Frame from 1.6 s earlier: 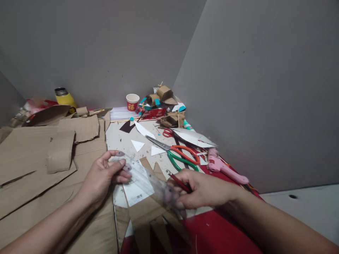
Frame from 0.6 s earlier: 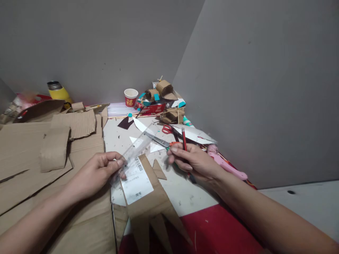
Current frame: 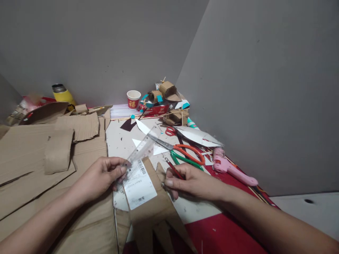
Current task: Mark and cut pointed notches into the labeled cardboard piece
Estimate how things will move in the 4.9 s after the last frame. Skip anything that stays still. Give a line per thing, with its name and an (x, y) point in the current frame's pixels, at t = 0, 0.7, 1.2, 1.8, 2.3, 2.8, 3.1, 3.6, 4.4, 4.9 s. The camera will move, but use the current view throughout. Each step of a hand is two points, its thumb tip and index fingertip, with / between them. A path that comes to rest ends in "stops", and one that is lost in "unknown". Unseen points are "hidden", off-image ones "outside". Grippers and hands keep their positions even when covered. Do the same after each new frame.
clear plastic ruler: (137, 155) (136, 166) (148, 181) (142, 183) (142, 187) (141, 187) (142, 186) (144, 187) (149, 192) (161, 206)
red pencil: (176, 173) (177, 171) (162, 163) (155, 174) (157, 173) (161, 171) (161, 173) (162, 174) (158, 169) (154, 173)
left hand: (132, 170)/(132, 171) (139, 173)/(130, 171) (154, 192)/(142, 198) (143, 175)/(136, 177) (143, 176)/(136, 179) (141, 177)/(135, 179) (140, 178)/(135, 181) (143, 182)/(137, 184) (126, 163)/(122, 163) (136, 180)/(144, 169)
right hand: (164, 181)/(173, 189) (161, 176)/(166, 188) (148, 172)/(155, 181) (143, 186)/(151, 194) (144, 189)/(150, 195) (145, 183)/(150, 192) (144, 187)/(151, 196) (145, 190)/(149, 196) (144, 180)/(156, 187) (147, 187)/(159, 190)

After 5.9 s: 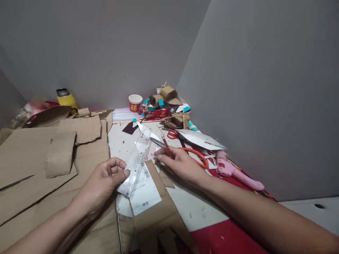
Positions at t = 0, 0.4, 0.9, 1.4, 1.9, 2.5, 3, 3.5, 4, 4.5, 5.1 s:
clear plastic ruler: (136, 162) (133, 159) (130, 164) (134, 165) (139, 168) (143, 171) (140, 169) (140, 169) (139, 165) stops
red pencil: (169, 152) (165, 154) (162, 155) (159, 156) (164, 151) (157, 159) (168, 148) (176, 151) stops
notched cardboard piece with white label: (151, 210) (151, 210) (152, 211) (155, 225) (150, 210) (142, 218) (144, 215) stops
left hand: (136, 170)/(126, 171) (136, 171)/(127, 173) (141, 177)/(131, 177) (145, 182)/(130, 178) (151, 183)/(137, 172) (148, 181)/(134, 161) (147, 180)/(130, 160) (149, 182)/(131, 159) (148, 180)/(130, 157) (145, 176)/(132, 155) (145, 177)/(133, 157)
right hand: (155, 157)/(156, 157) (153, 163)/(151, 160) (153, 166)/(152, 165) (152, 170)/(157, 168) (154, 162)/(155, 159) (151, 169)/(149, 169) (156, 151)/(153, 156) (170, 135)/(159, 155) (160, 143)/(158, 154) (158, 146)/(159, 152) (157, 148)/(157, 154)

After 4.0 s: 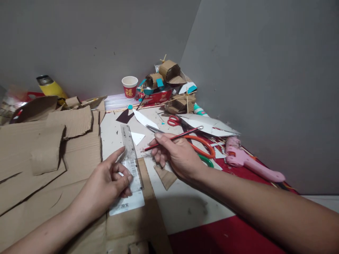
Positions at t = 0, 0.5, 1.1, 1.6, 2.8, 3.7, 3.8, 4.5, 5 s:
red pencil: (172, 138) (173, 139) (172, 140) (172, 142) (171, 164) (174, 164) (173, 164) (174, 164) (176, 161)
right hand: (152, 133)/(151, 146) (150, 137)/(152, 144) (150, 139)/(150, 145) (148, 145)/(152, 151) (152, 183)/(154, 187) (153, 182)/(156, 185) (153, 182)/(156, 185) (153, 181)/(155, 184) (153, 180)/(156, 182)

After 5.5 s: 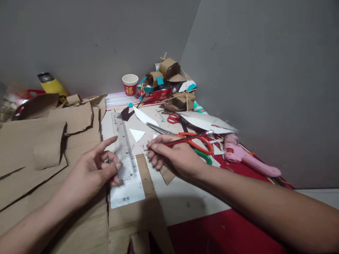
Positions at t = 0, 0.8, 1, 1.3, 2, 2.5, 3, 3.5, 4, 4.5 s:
clear plastic ruler: (124, 147) (120, 159) (123, 159) (122, 159) stops
left hand: (127, 164)/(117, 139) (124, 176)/(117, 152) (126, 174)/(119, 152) (128, 175)/(119, 153) (126, 175)/(118, 152) (125, 176)/(119, 152) (124, 178)/(117, 151) (124, 177)/(116, 151) (124, 175)/(115, 150) (125, 173)/(116, 151)
right hand: (148, 147)/(149, 148) (147, 152)/(148, 150) (146, 152)/(149, 150) (146, 152)/(149, 151) (146, 153)/(148, 151) (146, 152)/(147, 152) (143, 153)/(147, 152) (143, 152)/(143, 151) stops

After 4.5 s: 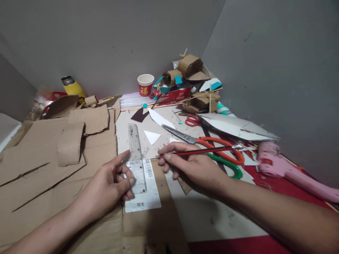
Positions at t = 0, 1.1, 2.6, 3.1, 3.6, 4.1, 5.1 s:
red pencil: (199, 152) (199, 151) (198, 177) (195, 181) (197, 187) (195, 185) (195, 183)
right hand: (161, 155)/(159, 155) (161, 156)/(160, 155) (159, 191)/(159, 192) (157, 190)/(155, 194) stops

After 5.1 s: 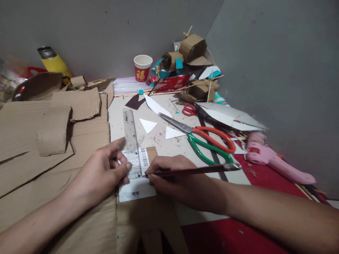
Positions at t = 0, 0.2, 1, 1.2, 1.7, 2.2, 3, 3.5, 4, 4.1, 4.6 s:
clear plastic ruler: (132, 144) (133, 144) (121, 142) (117, 146) (114, 151) (114, 151) (115, 151) (116, 150) (117, 147) (118, 145) (116, 138)
red pencil: (193, 171) (193, 170) (209, 163) (207, 163) (204, 162) (203, 163) (180, 175) (191, 168) (188, 170) (190, 171) (197, 170)
notched cardboard piece with white label: (143, 202) (143, 202) (143, 202) (143, 202) (143, 202) (143, 202) (142, 208) stops
left hand: (136, 163)/(126, 140) (135, 163)/(127, 141) (124, 160)/(114, 137) (117, 165)/(110, 140) (114, 169)/(108, 145) (115, 168)/(109, 144) (115, 169)/(111, 144) (113, 168)/(111, 145) (113, 167)/(111, 143) (112, 167)/(111, 144) (109, 164)/(111, 144)
right hand: (153, 178)/(152, 184) (153, 178)/(152, 184) (157, 167)/(155, 165) (159, 167)/(155, 166) (157, 168)/(153, 168) (155, 168)/(153, 169) (156, 160)/(149, 151) (155, 157)/(151, 149) (155, 153)/(150, 151) (155, 152)/(151, 150) (156, 150)/(153, 148)

